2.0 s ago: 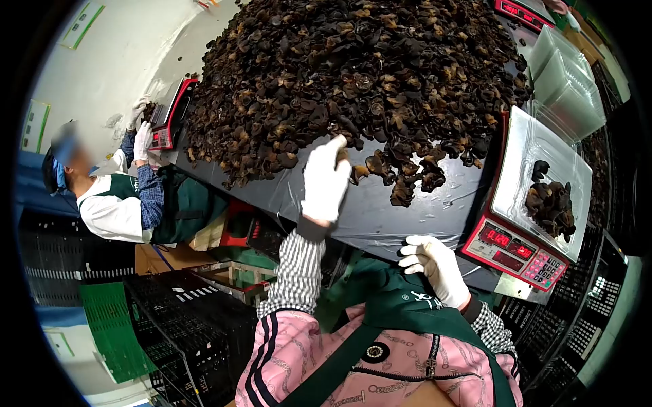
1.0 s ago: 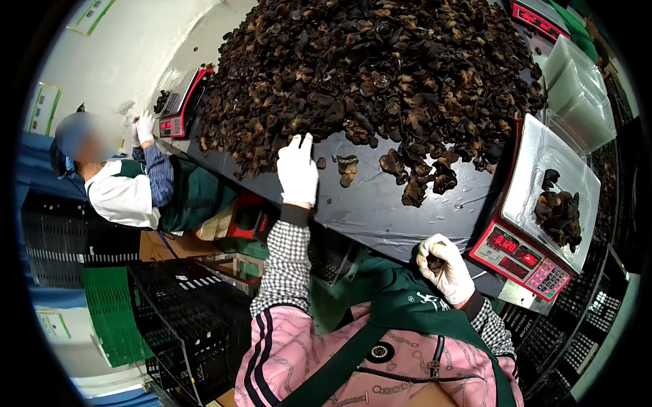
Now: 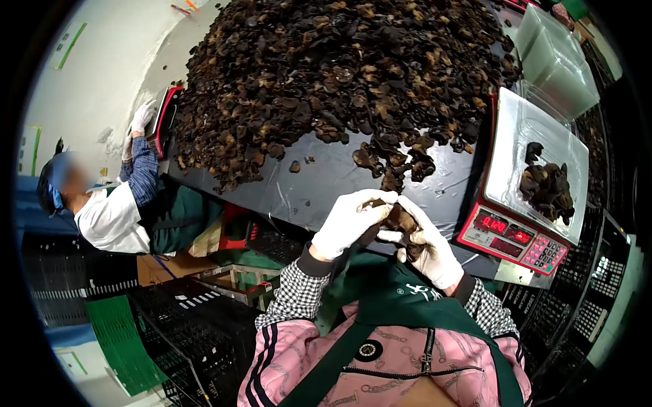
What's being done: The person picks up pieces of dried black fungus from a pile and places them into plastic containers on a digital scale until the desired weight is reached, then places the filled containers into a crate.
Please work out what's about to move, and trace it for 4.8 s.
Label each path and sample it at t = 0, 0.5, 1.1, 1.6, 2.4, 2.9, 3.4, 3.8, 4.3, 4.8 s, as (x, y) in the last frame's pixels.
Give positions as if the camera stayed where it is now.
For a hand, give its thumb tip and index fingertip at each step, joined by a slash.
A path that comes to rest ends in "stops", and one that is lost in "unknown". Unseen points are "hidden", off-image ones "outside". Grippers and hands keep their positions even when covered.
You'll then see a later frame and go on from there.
handful of dried black fungus: (405, 230) (423, 248) (427, 255) (428, 254) (416, 241) (417, 242) (417, 243) (420, 247) (583, 194) (591, 198)
left hand: (385, 210)/(393, 196) (369, 216)/(377, 193) (402, 194)/(396, 163) (393, 216)/(395, 186) (369, 168)/(361, 145) (355, 159)/(358, 146) (365, 150)/(362, 148) (388, 163)/(390, 149) (451, 153)/(446, 146) (549, 152)/(545, 140)
right hand: (415, 237)/(399, 200) (420, 221)/(417, 234) (421, 238)/(409, 230) (424, 237)/(410, 211) (422, 231)/(416, 231) (424, 233)/(418, 232) (424, 234)/(418, 233) (426, 237)/(418, 235) (591, 194)/(598, 186) (585, 188)/(590, 178)

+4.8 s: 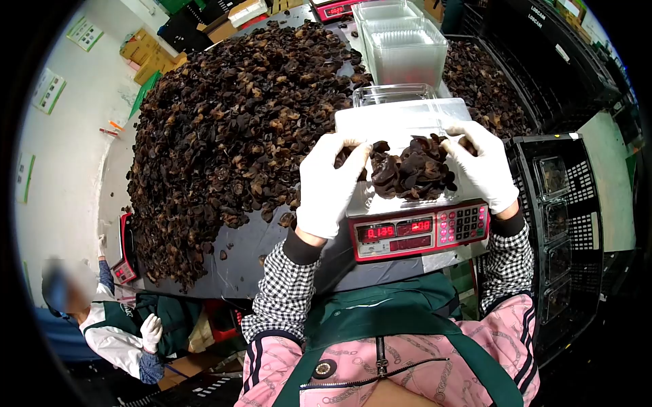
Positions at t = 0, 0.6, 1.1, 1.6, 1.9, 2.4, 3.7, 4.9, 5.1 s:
clear plastic clamshell container: (406, 151) (406, 151) (406, 151) (406, 151) (406, 151) (406, 151) (406, 151) (407, 151) (409, 170)
left hand: (364, 151)/(359, 143) (364, 150)/(371, 126) (363, 167)/(371, 150) (358, 176)/(369, 161) (376, 153)/(375, 136) (388, 153)/(389, 141) (389, 149)/(387, 138) (353, 72)/(364, 72) (356, 139)/(365, 131)
right hand: (446, 145)/(448, 131) (402, 132)/(392, 125) (439, 146)/(429, 129) (420, 129)/(407, 111) (446, 123)/(435, 114) (467, 148)/(459, 139) (494, 201)/(474, 203) (480, 219)/(470, 218) (461, 217)/(459, 206)

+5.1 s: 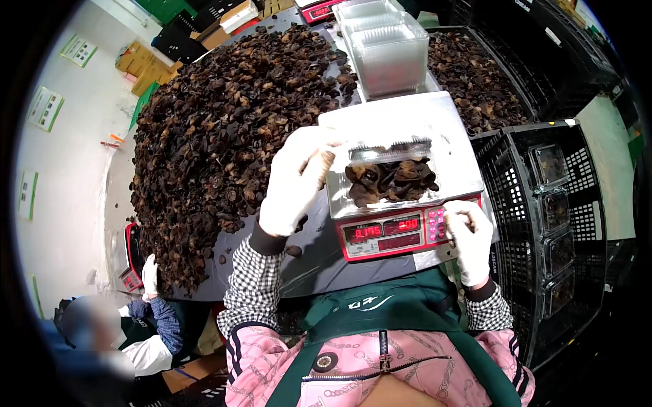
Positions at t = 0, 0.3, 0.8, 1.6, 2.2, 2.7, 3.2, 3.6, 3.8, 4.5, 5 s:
clear plastic clamshell container: (389, 170) (389, 174) (392, 169) (419, 179) (564, 216) (563, 214) (563, 214) hidden hidden hidden hidden
clear plastic clamshell container: hidden hidden hidden hidden hidden (382, 31) (377, 37) (390, 158) (382, 160) stops
left hand: (327, 145)/(337, 135) (337, 170)/(349, 160) (347, 195)/(333, 159) (378, 218)/(367, 176) (397, 68)/(400, 51) (389, 44)/(386, 44) (385, 69)/(389, 57) (394, 226)/(403, 200) (383, 265)/(388, 252) (307, 262)/(309, 253) (304, 262)/(304, 253)
right hand: (447, 215)/(445, 204) (369, 227)/(366, 191) (448, 193)/(444, 196) (470, 216)/(455, 222) (580, 223)/(575, 237) (595, 231)/(586, 236) (563, 237)/(557, 231) (440, 177)/(441, 159) (379, 173)/(387, 148) (325, 242)/(308, 254) (316, 268)/(309, 243)

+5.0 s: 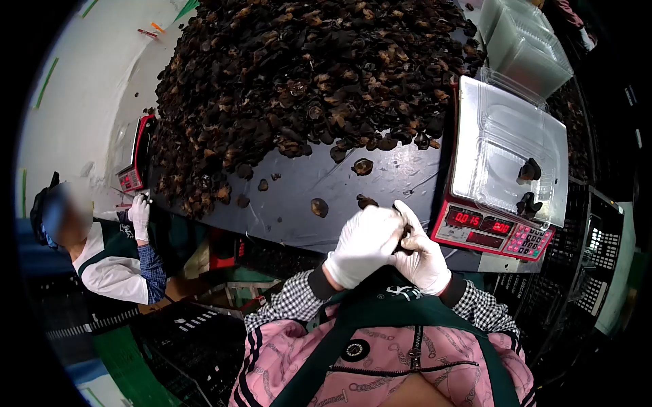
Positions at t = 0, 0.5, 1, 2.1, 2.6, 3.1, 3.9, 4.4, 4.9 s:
handful of dried black fungus: (403, 240) (403, 254) (390, 250) (543, 195) (529, 186) stops
handful of dried black fungus: hidden hidden hidden hidden hidden (382, 195) (399, 246) stops
left hand: (397, 229)/(403, 219) (362, 192)/(368, 181) (385, 253)/(383, 229) (373, 142)/(361, 116) (347, 170)/(344, 162) (380, 201)/(380, 187) (353, 163)/(357, 150) (364, 202)/(364, 188) (363, 212)/(365, 193)
right hand: (406, 240)/(396, 205) (404, 237)/(389, 225) (387, 228)/(370, 220) (538, 191)/(543, 171) (523, 200)/(537, 167) (424, 217)/(394, 214) (395, 226)/(381, 226) stops

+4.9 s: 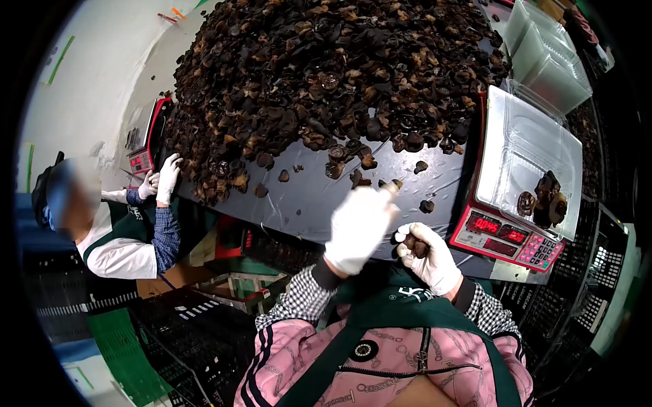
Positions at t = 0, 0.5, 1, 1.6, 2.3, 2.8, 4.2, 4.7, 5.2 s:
handful of dried black fungus: (416, 246) (403, 249) (411, 252) (409, 253) (414, 256) (412, 259) (413, 263) (567, 241) (539, 186)
left hand: (388, 211)/(393, 191) (362, 181)/(365, 165) (354, 161)/(344, 143) (359, 159)/(357, 140) (358, 187)/(360, 171) (370, 215)/(370, 194) (400, 250)/(408, 228) (438, 214)/(439, 167) (398, 196)/(401, 190)
right hand: (417, 224)/(403, 228) (405, 234)/(394, 235) (407, 239)/(397, 231) (404, 246)/(390, 219) (411, 239)/(405, 238) (405, 239)/(395, 237) (411, 248)/(398, 244) (574, 228)/(578, 216) (529, 191)/(540, 156)

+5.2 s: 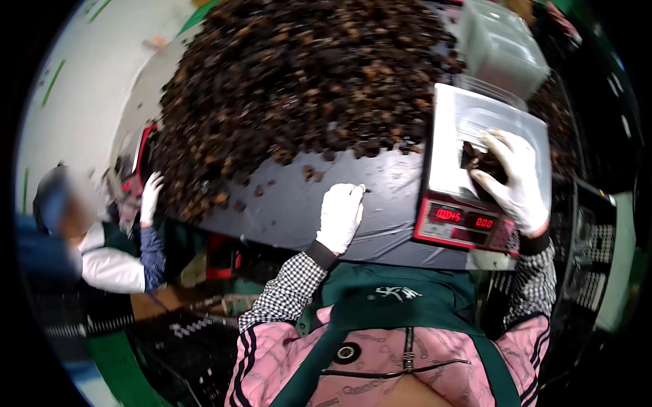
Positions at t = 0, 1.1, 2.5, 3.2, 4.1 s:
left hand: (360, 198)/(362, 192) (248, 203)/(245, 193) (255, 191)/(244, 181) (326, 234)/(320, 219) (259, 193)/(255, 178)
right hand: (483, 174)/(486, 138) (358, 224)/(348, 228) (360, 223)/(350, 229) (352, 239)/(336, 216) (356, 226)/(335, 234)

